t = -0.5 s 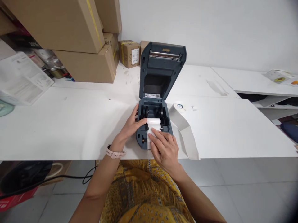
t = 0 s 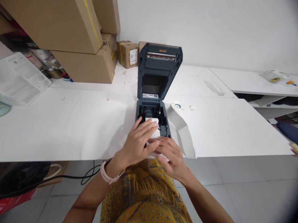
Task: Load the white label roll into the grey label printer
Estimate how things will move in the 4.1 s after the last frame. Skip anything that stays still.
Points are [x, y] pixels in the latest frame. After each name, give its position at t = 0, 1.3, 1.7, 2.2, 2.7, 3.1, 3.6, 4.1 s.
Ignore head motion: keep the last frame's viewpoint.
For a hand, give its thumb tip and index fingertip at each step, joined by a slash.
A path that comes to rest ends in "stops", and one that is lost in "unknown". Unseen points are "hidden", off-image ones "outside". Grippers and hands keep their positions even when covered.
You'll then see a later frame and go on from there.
grey label printer: [153, 103] [154, 121] [155, 120] [155, 121] [155, 121] [155, 121] [156, 120] [154, 106]
left hand: [157, 141]/[160, 127] [139, 148]/[138, 136] [151, 133]/[138, 116] [138, 150]/[136, 145] [160, 147]/[160, 166] [147, 153]/[151, 169] [136, 139]/[134, 123] [145, 113]/[139, 99]
right hand: [159, 155]/[148, 149] [166, 134]/[175, 118] [166, 136]/[170, 120] [167, 137]/[171, 121] [167, 137]/[170, 121] [159, 139]/[155, 131] [175, 142]/[175, 122] [172, 78]/[181, 47]

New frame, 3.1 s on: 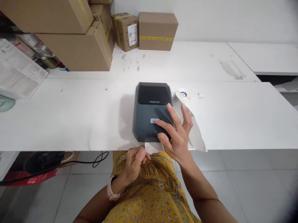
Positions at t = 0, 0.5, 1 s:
grey label printer: [153, 112] [156, 112] [152, 95]
left hand: [145, 147]/[149, 162] [132, 133]/[130, 116] [144, 104]/[137, 88]
right hand: [157, 134]/[153, 124] [175, 136]/[177, 115] [172, 54]/outside

